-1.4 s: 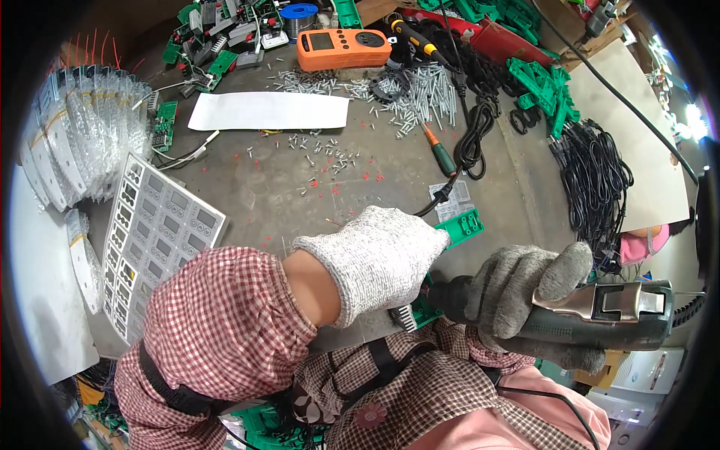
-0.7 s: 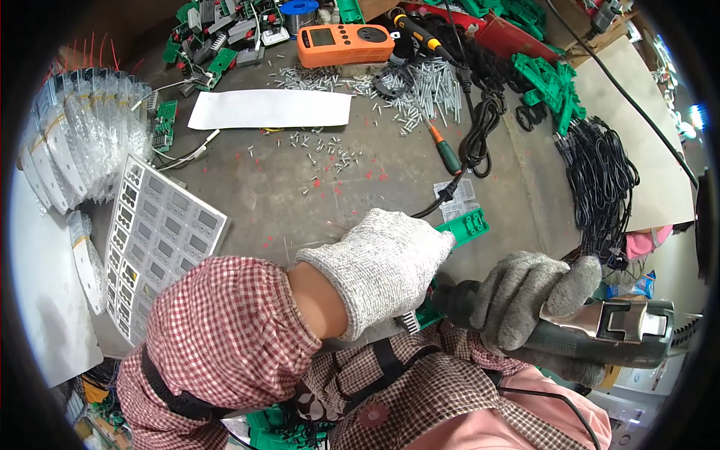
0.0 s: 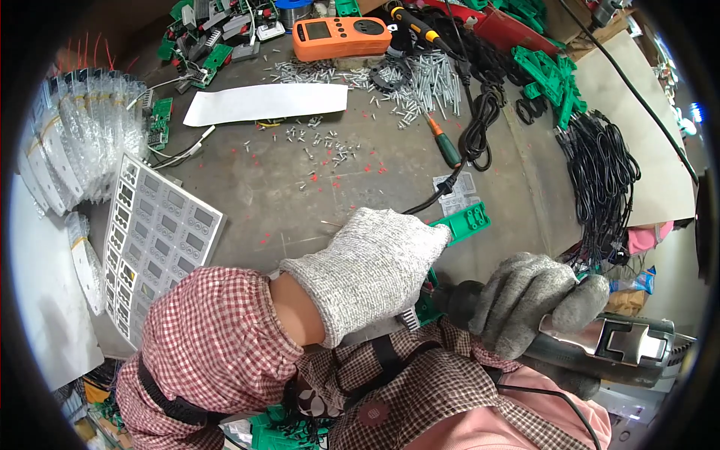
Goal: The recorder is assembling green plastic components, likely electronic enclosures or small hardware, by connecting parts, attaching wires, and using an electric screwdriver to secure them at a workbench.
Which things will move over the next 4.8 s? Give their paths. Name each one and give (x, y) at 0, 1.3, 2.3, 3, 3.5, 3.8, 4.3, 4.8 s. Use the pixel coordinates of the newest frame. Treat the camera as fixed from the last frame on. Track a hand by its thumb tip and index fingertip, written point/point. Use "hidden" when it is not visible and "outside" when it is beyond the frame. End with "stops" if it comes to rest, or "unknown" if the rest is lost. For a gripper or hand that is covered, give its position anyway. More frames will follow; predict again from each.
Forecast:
dark green electric screwdriver: (562, 332) (570, 220) (593, 228) (593, 259) (589, 296) (577, 294) (579, 311) (542, 199)
green plastic housing with metal heating plate: (425, 261) (455, 268) (436, 265) (430, 262) (429, 266) (426, 271) (426, 270) (443, 280)
left hand: (417, 269)/(433, 243) (410, 269)/(419, 235) (400, 282)/(410, 267) (398, 281)/(406, 271) (397, 284)/(411, 273) (402, 281)/(416, 270) (407, 281)/(420, 263) (334, 245)/(329, 204)
right hand: (573, 361)/(555, 329) (600, 212)/(551, 180) (587, 227)/(580, 180) (617, 278)/(608, 193) (599, 306)/(564, 210) (598, 316)/(561, 237) (574, 283)/(504, 199) (556, 199)/(502, 163)

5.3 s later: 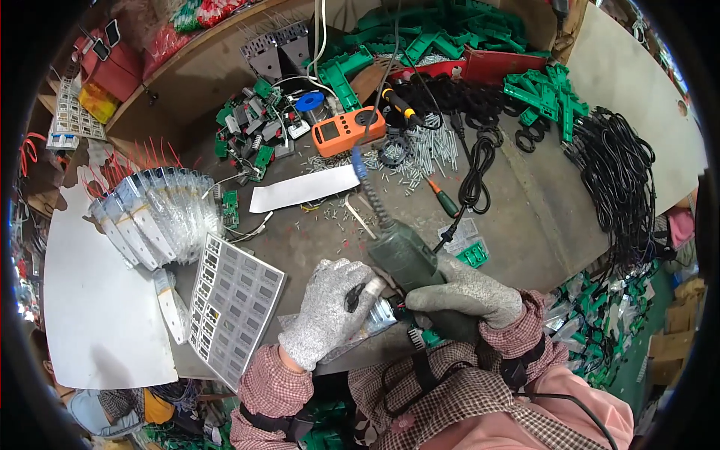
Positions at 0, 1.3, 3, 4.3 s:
dark green electric screwdriver: (421, 276) (561, 222) (503, 327) (488, 205)
green plastic housing with metal heating plate: (407, 306) (426, 299) (422, 306) (421, 297)
left hand: (384, 286)/(369, 283) (401, 320)/(401, 309) (414, 314)/(417, 301) (390, 260)/(373, 223)
right hand: (409, 297)/(394, 294) (559, 214)/(560, 175) (491, 360)/(448, 320) (501, 198)/(496, 148)

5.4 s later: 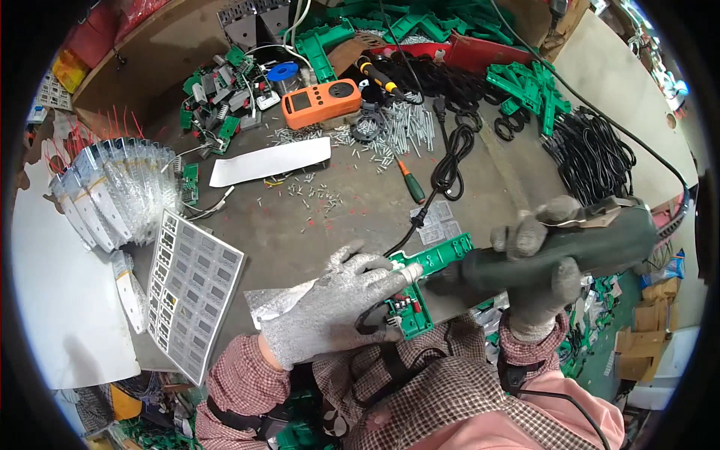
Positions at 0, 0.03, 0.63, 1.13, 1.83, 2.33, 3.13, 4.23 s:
dark green electric screwdriver: (551, 253) (547, 253) (513, 254) (508, 263) (514, 291) (521, 298) (515, 287) (501, 290)
green plastic housing with metal heating plate: (405, 290) (407, 291) (400, 288) (400, 289) (394, 279) (400, 274) (399, 277) (406, 310)
left hand: (399, 336)/(412, 259) (398, 340)/(414, 262) (386, 334)/(386, 232) (383, 334)/(415, 252) (386, 341)/(403, 251) (385, 336)/(404, 253) (385, 334)/(403, 259) (376, 321)/(386, 241)
right hand: (569, 267)/(551, 199) (562, 267)/(546, 202) (497, 284)/(487, 211) (501, 322)/(472, 248) (498, 340)/(464, 286) (492, 310)/(464, 299) (509, 347)/(470, 272) (468, 256)/(443, 213)

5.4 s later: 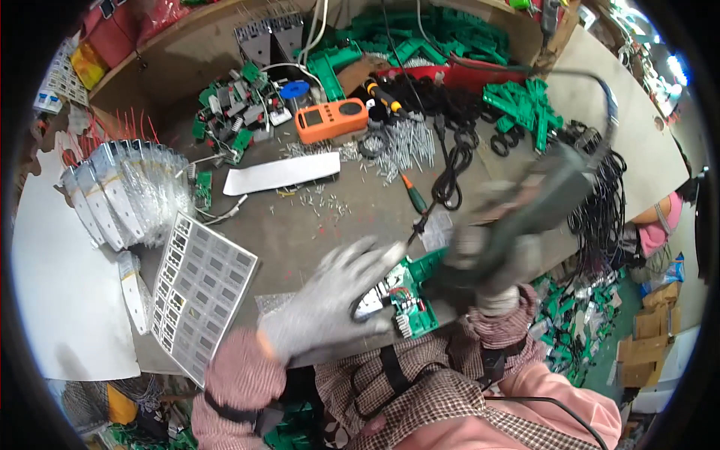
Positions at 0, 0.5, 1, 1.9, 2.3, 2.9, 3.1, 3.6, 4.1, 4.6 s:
dark green electric screwdriver: (523, 219) (523, 200) (533, 180) (544, 201) stops
green plastic housing with metal heating plate: (403, 290) (378, 236) (398, 277) (398, 277) (398, 277) (398, 277) (398, 277) (398, 277) (395, 265) (395, 266)
sheet of gray panel stickers: (200, 292) (200, 292) (200, 292) (223, 269) (252, 284) (280, 286) (274, 282) (197, 277) stops
left hand: (386, 327)/(391, 260) (316, 262)/(332, 232) (287, 280)/(256, 235) (143, 255)/(143, 212) (207, 246)/(209, 195) (257, 237)/(260, 203) (249, 237)/(245, 200) (311, 307)/(287, 243) (389, 330)/(365, 281) (389, 330)/(365, 280)
right hand: (535, 245)/(504, 193) (544, 190)/(505, 168) (539, 208)/(550, 179) (210, 278)/(154, 282) (279, 285)/(228, 297) (305, 275)/(252, 258) (301, 276)/(265, 263) (416, 263)/(417, 257) (413, 267)/(417, 264) (411, 266)/(417, 264)

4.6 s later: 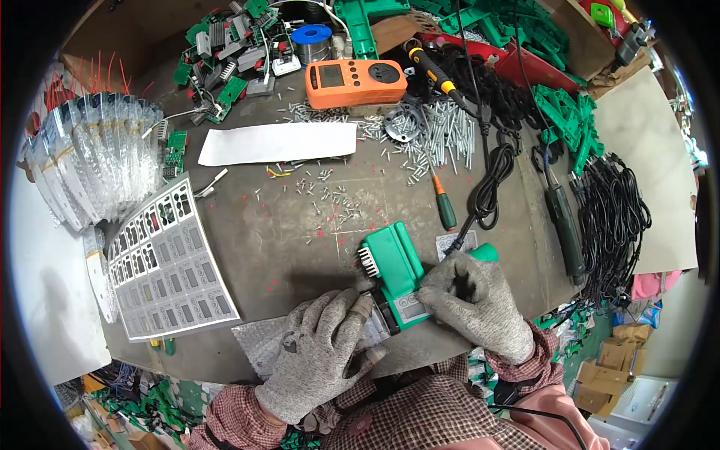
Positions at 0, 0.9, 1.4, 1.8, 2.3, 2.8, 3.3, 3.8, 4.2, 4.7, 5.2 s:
dark green electric screwdriver: (566, 232) (566, 232) (566, 232) (566, 232) (566, 232) (573, 224) (569, 313) (549, 323) (549, 317) (540, 375) (542, 376)
green plastic housing with metal heating plate: (403, 288) (403, 285) (404, 286) (403, 284) (398, 285) (412, 340) stops
left hand: (383, 354)/(364, 298) (368, 350)/(377, 304) (370, 347)/(376, 300) (372, 346)/(375, 299) (364, 332)/(354, 286) (384, 388)/(392, 291) (401, 384)/(404, 281) (404, 385)/(412, 285) (406, 386)/(426, 292) (407, 389)/(433, 297) (408, 388)/(425, 291)
right hand: (424, 296)/(430, 291) (445, 305)/(436, 276) (435, 320)/(423, 291) (438, 318)/(420, 290) (472, 273)/(461, 244) (573, 232)/(576, 219) (621, 316)/(571, 234) (605, 310)/(548, 280) (605, 309)/(538, 273) (537, 417)/(503, 337) (538, 416)/(497, 329)

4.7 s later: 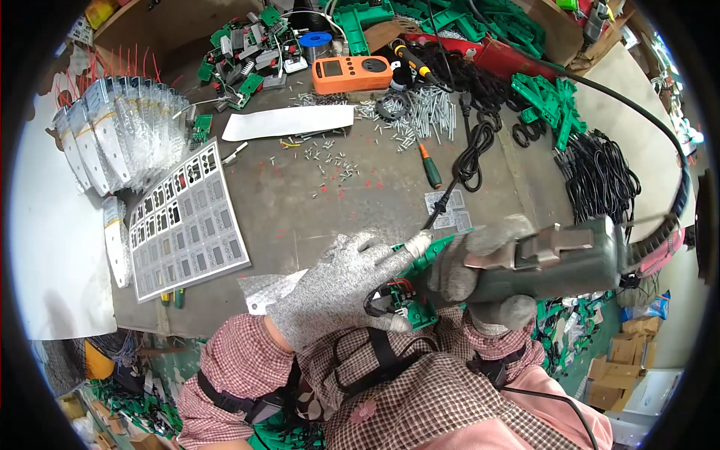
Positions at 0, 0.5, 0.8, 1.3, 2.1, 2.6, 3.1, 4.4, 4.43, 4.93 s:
dark green electric screwdriver: (523, 268) (524, 265) (523, 283) (518, 267) (536, 286) (529, 300) (527, 300) (552, 210) (558, 216) (558, 216)
green plastic housing with metal heating plate: (407, 287) (406, 287) (409, 285) (407, 285) (404, 281) (404, 282) (404, 279) (374, 230) stops
left hand: (405, 337)/(422, 237) (406, 336)/(416, 234) (406, 336)/(416, 236) (403, 335)/(402, 230) (389, 323)/(415, 232) (388, 320)/(422, 234) (388, 322)/(423, 237) (308, 257)/(325, 231) (310, 260)/(327, 231) (312, 265)/(327, 230)
right hand: (533, 318)/(483, 246) (532, 311)/(476, 239) (518, 334)/(477, 267) (517, 260)/(526, 227) (520, 329)/(464, 270) (469, 310)/(459, 290) (463, 318)/(447, 289) (530, 218)/(543, 188) (523, 214)/(536, 181) (413, 257)/(393, 228)

